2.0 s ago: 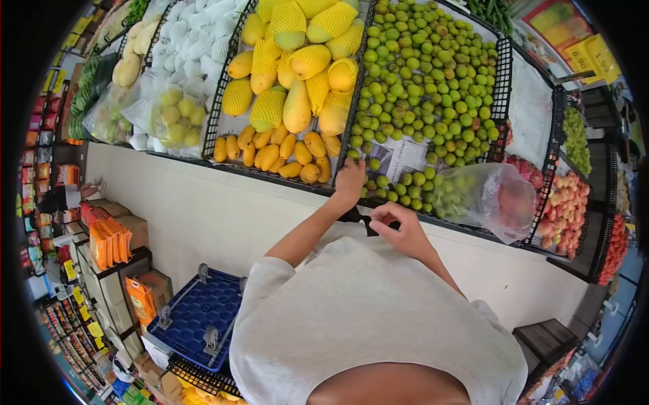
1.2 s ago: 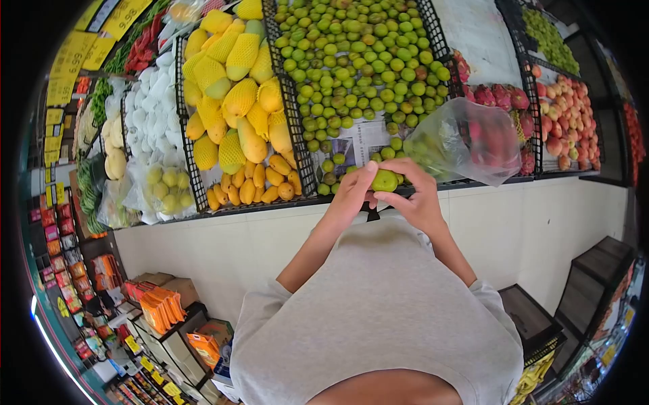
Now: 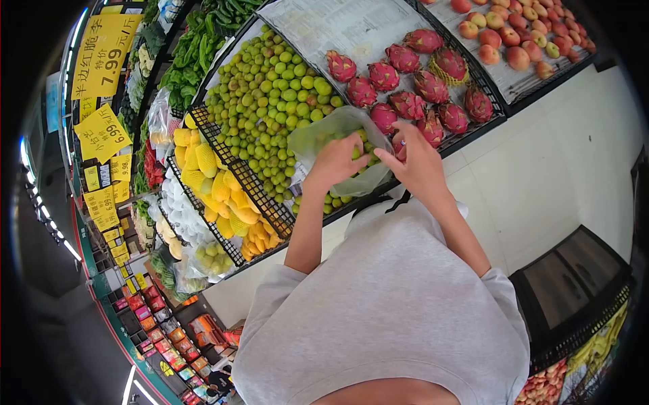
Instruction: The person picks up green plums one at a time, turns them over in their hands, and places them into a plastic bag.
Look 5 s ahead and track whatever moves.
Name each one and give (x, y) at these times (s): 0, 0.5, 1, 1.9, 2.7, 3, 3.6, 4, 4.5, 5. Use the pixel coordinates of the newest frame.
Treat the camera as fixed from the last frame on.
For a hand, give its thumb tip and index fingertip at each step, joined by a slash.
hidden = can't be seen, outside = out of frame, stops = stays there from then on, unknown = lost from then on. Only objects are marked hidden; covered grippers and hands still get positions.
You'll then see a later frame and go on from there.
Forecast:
green plum: (299, 200) (299, 200) (299, 200) (294, 192) (247, 240) (253, 238) (261, 230) (273, 223) (303, 182) (362, 170)
clear plastic bag: (340, 152) (362, 164) (358, 160) (364, 155) (364, 155) (364, 155) (364, 155) (364, 155) (364, 155) (357, 164)
left hand: (366, 161)/(358, 152) (353, 171)/(348, 152) (265, 178)/(259, 173) (299, 196)/(289, 188) (255, 242)/(237, 238) (258, 241)/(254, 230) (266, 237)/(262, 221) (270, 227)/(267, 212) (303, 193)/(294, 168) (360, 176)/(362, 162)
right hand: (383, 151)/(397, 128) (400, 152)/(398, 135) (386, 145)/(385, 128) (276, 222)/(277, 217) (247, 247)/(247, 234) (250, 247)/(244, 235) (261, 236)/(254, 220) (271, 232)/(264, 216) (323, 197)/(323, 172) (390, 149)/(382, 134)

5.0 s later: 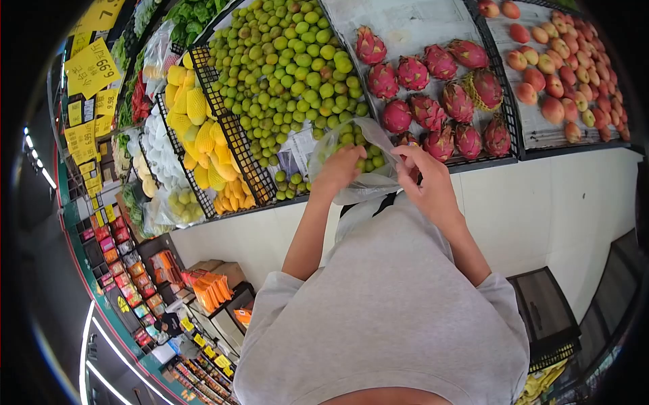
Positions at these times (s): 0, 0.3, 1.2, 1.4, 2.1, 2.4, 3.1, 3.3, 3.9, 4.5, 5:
green plum: (281, 176) (281, 176) (281, 176) (281, 174) (252, 198) (234, 213) (235, 217) (236, 217) (250, 206) (338, 179) hidden
left hand: (355, 170)/(362, 156) (346, 155)/(345, 139) (280, 175)/(270, 170) (285, 178)/(274, 172) (256, 205)/(241, 194) (236, 222)/(223, 210) (226, 218)/(241, 212) (227, 219)/(240, 211) (248, 208)/(259, 201) (348, 190)/(345, 168) (355, 152)/(349, 140)
right hand: (400, 169)/(398, 151) (403, 159)/(399, 140) (407, 174)/(411, 168) (353, 199)/(354, 196) (249, 215)/(246, 202) (235, 223)/(227, 207) (233, 229)/(223, 215) (236, 227)/(224, 214) (249, 225)/(240, 207) (385, 165)/(411, 146) (408, 174)/(409, 155)

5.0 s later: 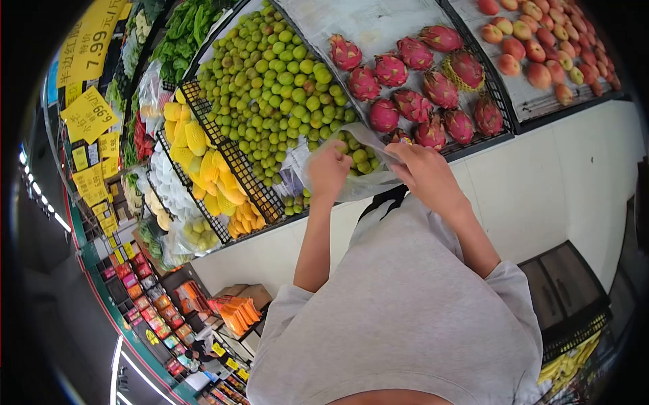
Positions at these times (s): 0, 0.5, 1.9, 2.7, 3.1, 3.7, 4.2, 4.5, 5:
green plum: (289, 201) (289, 201) (248, 218) (224, 229) (226, 229) (249, 233) (253, 232) (259, 226) (356, 153)
left hand: (347, 158)/(340, 147) (235, 180)/(236, 178) (247, 219)/(249, 216) (221, 232)/(225, 226) (228, 237)/(217, 232) (247, 227)/(263, 228) (242, 234)/(267, 226) (247, 214)/(268, 225) (364, 153)/(348, 146)
right hand: (396, 169)/(393, 149) (370, 167)/(365, 134) (250, 233)/(238, 217) (229, 235)/(215, 224) (231, 235)/(224, 219) (245, 243)/(233, 229) (253, 242)/(240, 228) (321, 197)/(324, 189) (413, 147)/(420, 135)

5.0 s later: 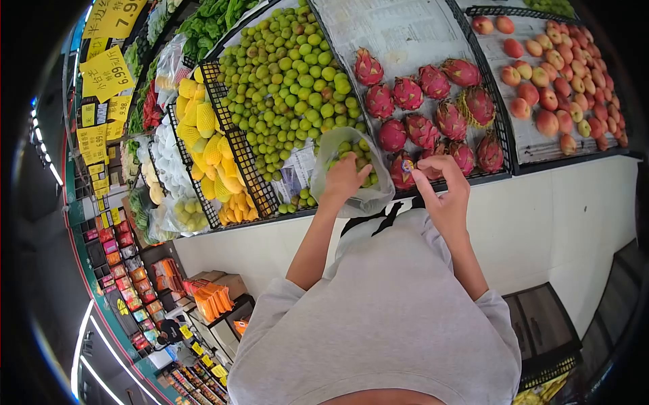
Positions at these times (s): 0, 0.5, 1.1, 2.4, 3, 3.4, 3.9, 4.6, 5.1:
green plum: (283, 209) (283, 209) (283, 209) hidden (270, 191) (267, 193) (283, 208) (357, 164) hidden
left hand: (367, 168)/(354, 158) (330, 153)/(326, 147) (256, 195)/(254, 193) (288, 210)/(284, 205) (227, 204)/(235, 195) (223, 212)/(226, 200) (229, 209)/(253, 209) (355, 175)/(359, 159) (339, 187)/(334, 172)
right hand: (416, 173)/(425, 163) (431, 161)/(434, 151) (399, 172)/(402, 170) (245, 211)/(246, 213) (229, 211)/(220, 195) (227, 214)/(219, 199) (239, 226)/(230, 209) (368, 178)/(387, 156) (382, 181)/(381, 164)

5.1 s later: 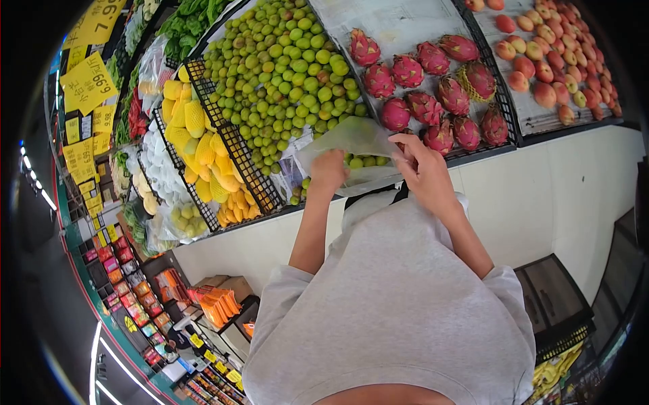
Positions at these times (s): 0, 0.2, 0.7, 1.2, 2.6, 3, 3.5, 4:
green plum: (293, 200) (293, 200) (293, 200) hidden (278, 204) (290, 203) (323, 194) (369, 154)
left hand: (345, 172)/(338, 156) (342, 169)/(331, 154) (271, 173)/(267, 172) (298, 200)/(291, 195) (230, 214)/(248, 212) (240, 217)/(262, 213) (282, 211)/(289, 195) (366, 170)/(363, 148)
right hand: (398, 158)/(396, 140) (398, 152)/(396, 133) (367, 148)/(373, 130) (288, 239)/(299, 187) (239, 233)/(230, 217) (244, 229)/(236, 213) (280, 217)/(269, 199) (390, 159)/(403, 136)

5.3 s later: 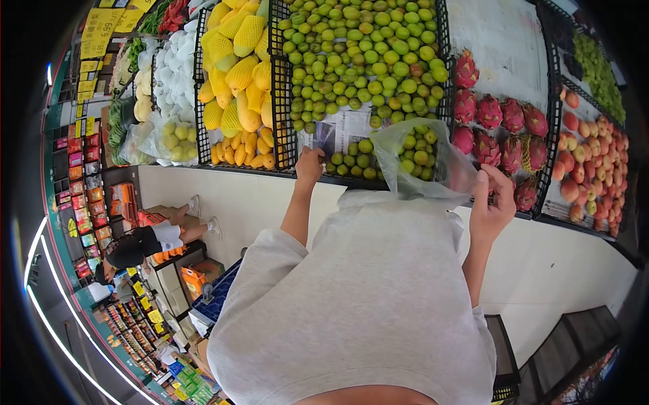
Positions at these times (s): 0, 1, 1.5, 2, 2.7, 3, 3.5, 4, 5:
brownish green plum: (321, 159) (272, 162) (248, 169) (238, 170) (259, 173) (273, 175) (328, 193) (436, 182) hidden
left hand: (318, 163)/(321, 154) (265, 147)/(284, 160) (237, 162)/(252, 164) (233, 182)/(224, 164) (248, 180)/(247, 169) (258, 179)/(260, 168) (318, 188)/(346, 183) (437, 198)/(442, 181) (343, 164)/(342, 155)
right hand: (480, 172)/(484, 165) (265, 170)/(262, 148) (242, 177)/(238, 160) (241, 182)/(239, 158) (256, 184)/(255, 163) (269, 187)/(267, 167) (324, 204)/(326, 181) (477, 198)/(507, 185) (476, 181)/(480, 162)

